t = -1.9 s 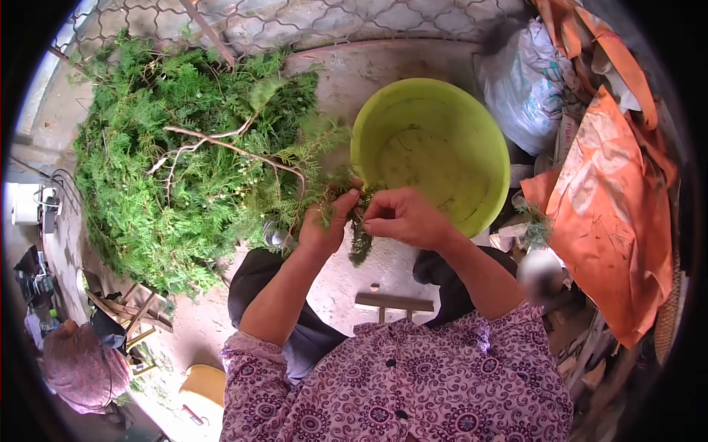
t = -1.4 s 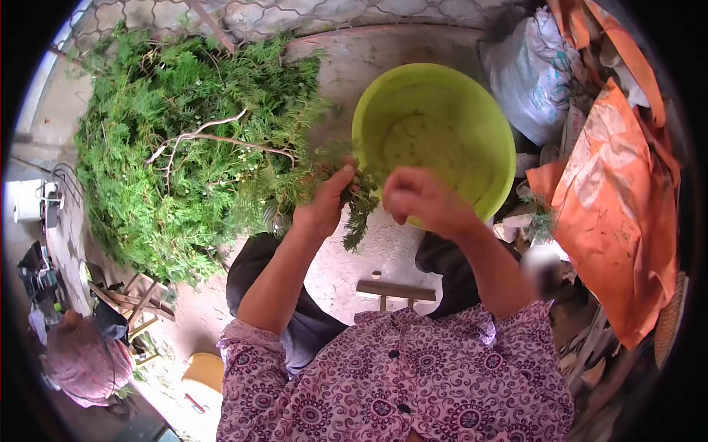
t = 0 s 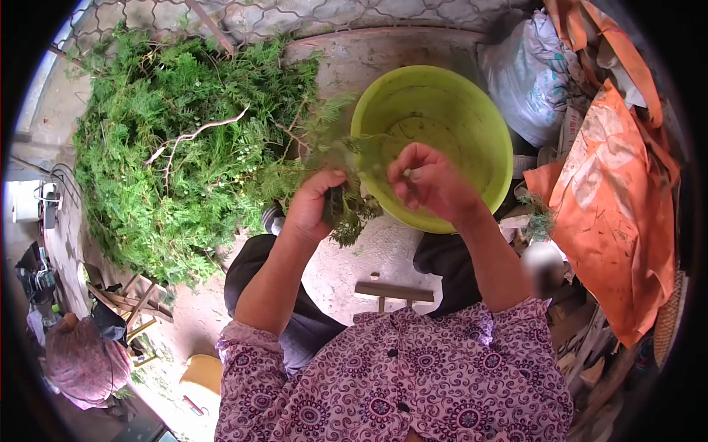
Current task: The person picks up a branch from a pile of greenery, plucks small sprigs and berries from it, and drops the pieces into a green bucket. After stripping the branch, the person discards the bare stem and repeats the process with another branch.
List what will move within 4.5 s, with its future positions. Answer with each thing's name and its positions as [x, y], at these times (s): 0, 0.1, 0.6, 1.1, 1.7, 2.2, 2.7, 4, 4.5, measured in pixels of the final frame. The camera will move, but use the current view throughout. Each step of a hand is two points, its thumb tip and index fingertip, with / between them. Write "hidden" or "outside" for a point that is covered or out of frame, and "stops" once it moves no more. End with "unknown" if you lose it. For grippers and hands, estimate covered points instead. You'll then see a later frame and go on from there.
leafy cypress branch: [321, 177] [322, 171] [331, 171] [332, 173] [332, 173] [337, 177] [330, 168] [359, 181] [339, 168]
left hand: [338, 173]/[349, 173] [333, 167]/[345, 164] [347, 185]/[362, 172] [370, 189]/[372, 179] [365, 186]/[370, 176] [373, 193]/[376, 188] [353, 174]/[360, 172] [378, 207]/[381, 190] [356, 185]/[365, 183]
right hand: [411, 179]/[404, 170] [410, 176]/[403, 164] [389, 182]/[382, 164] [385, 193]/[380, 175] [387, 179]/[378, 177] [382, 191]/[384, 194] [403, 177]/[398, 171] [390, 199]/[381, 182] [390, 185]/[388, 186]

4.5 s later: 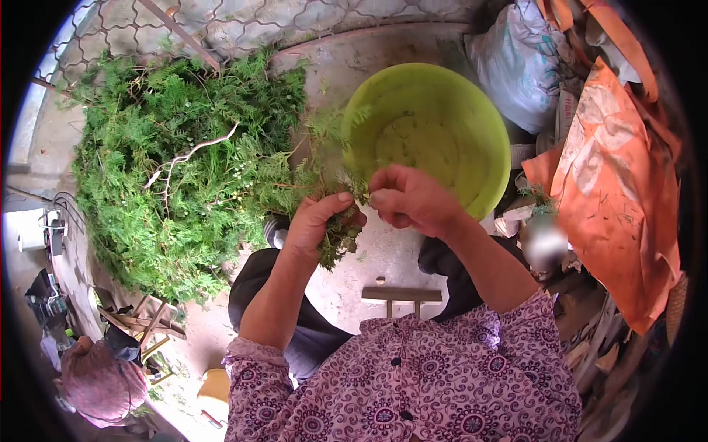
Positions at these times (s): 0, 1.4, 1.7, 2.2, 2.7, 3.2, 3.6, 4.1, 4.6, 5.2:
leafy cypress branch: [324, 182] [299, 169] [307, 178] [305, 177] [327, 193] [314, 187] [321, 183] [316, 175] [324, 183] [334, 187]
left hand: [344, 197]/[354, 194] [321, 169]/[337, 167] [338, 179]/[350, 169] [339, 182]/[343, 173] [341, 225]/[358, 213] [344, 188]/[346, 182] [355, 192]/[357, 185] [341, 182]/[341, 179] [362, 196]/[364, 186] [366, 223]/[370, 206]
right hand: [376, 195]/[375, 196] [351, 199]/[354, 189] [358, 200]/[359, 170] [363, 185]/[365, 173] [382, 228]/[381, 238] [364, 217]/[370, 207] [369, 209]/[379, 200] [389, 191]/[382, 188] [372, 197]/[368, 193] [385, 204]/[373, 204]

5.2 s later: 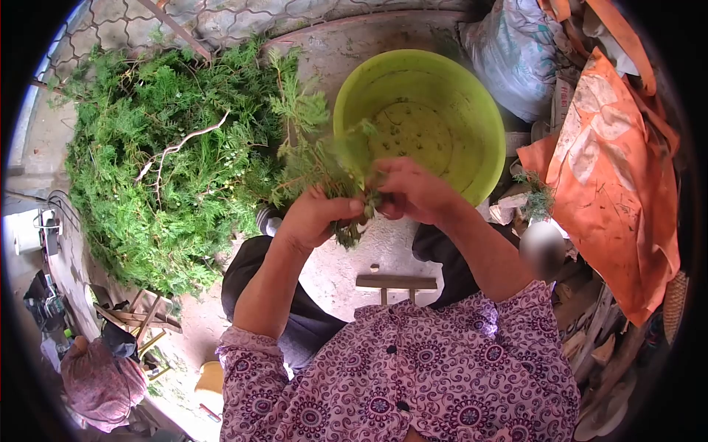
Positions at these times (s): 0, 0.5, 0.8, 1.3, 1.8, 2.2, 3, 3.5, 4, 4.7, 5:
leafy cypress branch: [324, 171] [317, 167] [320, 170] [288, 171] [199, 329] [251, 367] [299, 383] [299, 383] hidden hidden hidden
green plastic bucket: [419, 133] [419, 133] [419, 133] [419, 133] [419, 133] [419, 133] [419, 133] [421, 132] [404, 114] stops
left hand: [357, 207]/[362, 190] [353, 185]/[355, 175] [356, 195]/[358, 183] [337, 207]/[337, 195] [220, 323]/[219, 323] [274, 367]/[274, 369] [279, 373]/[281, 378] [287, 372]/[285, 372] [263, 357]/[263, 356] [217, 338]/[219, 332] [210, 297]/[205, 274]
right hand: [377, 187]/[365, 187] [360, 190]/[366, 179] [374, 193]/[372, 187] [430, 157]/[435, 129] [446, 190]/[448, 167] [454, 198]/[454, 177] [461, 180]/[467, 160] [466, 186]/[464, 189] [419, 214]/[421, 205] [397, 315]/[395, 307] [394, 324]/[390, 316]

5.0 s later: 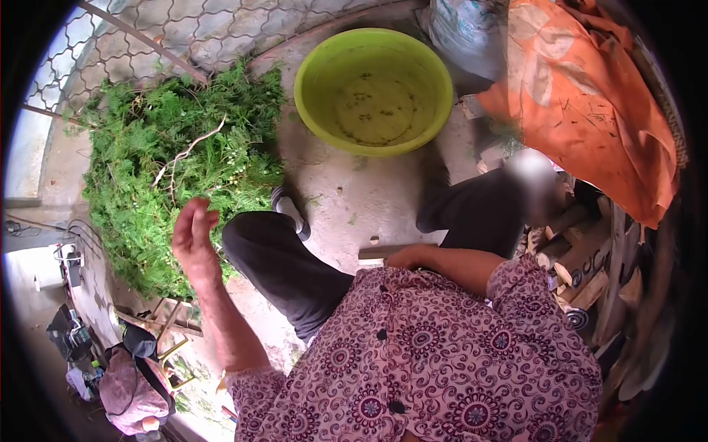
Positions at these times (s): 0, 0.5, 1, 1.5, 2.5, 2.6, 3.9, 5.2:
small wooden stool: [387, 253] [397, 249] [376, 246] stops
left hand: [199, 209]/[199, 198] [270, 134]/[272, 129] [274, 119]/[276, 120] [210, 173]/[213, 168] [233, 252]/[232, 255] [240, 241]/[238, 242] [225, 182]/[227, 184] [277, 184]/[283, 175]
right hand: [392, 281]/[389, 277] [384, 293]/[383, 296] [375, 272]/[375, 275] [377, 210]/[388, 198] [448, 141]/[454, 145] [448, 141]/[454, 145] [435, 132]/[439, 119] [424, 126]/[427, 113]

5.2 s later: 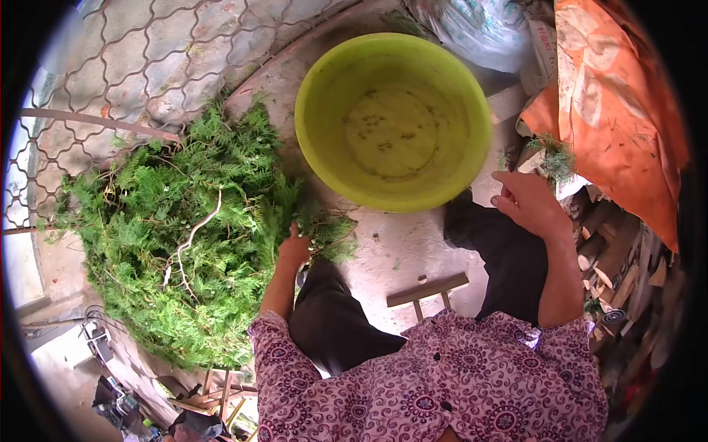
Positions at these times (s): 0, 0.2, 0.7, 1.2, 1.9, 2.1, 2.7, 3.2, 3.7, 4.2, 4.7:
small cypress sprig with berries: [310, 227] [311, 233] [302, 240] [351, 243] [333, 238] [338, 246] [310, 246] [314, 240] [320, 238] [338, 261] [323, 258]
left hand: [306, 252]/[308, 238] [305, 255]/[306, 249] [288, 251]/[286, 246] [344, 282]/[342, 276] [324, 241]/[306, 219] [343, 254]/[341, 242] [281, 231]/[287, 229] [289, 225]/[295, 222] [308, 231]/[310, 225] [323, 249]/[322, 243] [289, 239]/[290, 233]
right hand: [501, 199]/[499, 177] [498, 199]/[496, 177] [477, 219]/[480, 200] [387, 195]/[378, 202] [324, 227]/[335, 233] [319, 239]/[329, 243] [331, 249]/[326, 237] [327, 243]/[320, 227] [326, 234]/[329, 224] [322, 254]/[344, 247] [340, 234]/[337, 232]

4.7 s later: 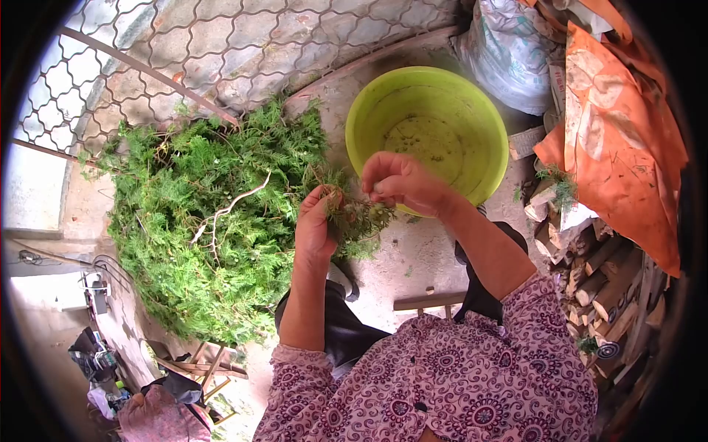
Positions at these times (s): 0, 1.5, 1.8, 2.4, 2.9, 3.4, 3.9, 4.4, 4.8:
small cypress sprig with berries: [356, 213] [348, 197] [351, 199] [351, 191] [321, 174] [351, 185] [387, 179] [385, 204] [380, 201]
left hand: [335, 193]/[337, 190] [328, 185]/[329, 186] [335, 181]/[336, 181] [335, 182]/[337, 181] [290, 180]/[298, 181] [320, 181]/[329, 182] [325, 187]/[320, 181] [381, 213]/[375, 184] [374, 205]/[379, 200]
right hand: [375, 187]/[374, 185] [381, 189]/[378, 187] [365, 219]/[369, 205] [365, 217]/[366, 205] [383, 172]/[390, 179] [375, 174]/[368, 157] [401, 166]/[396, 158] [385, 186]/[380, 178] [388, 165]/[386, 155]

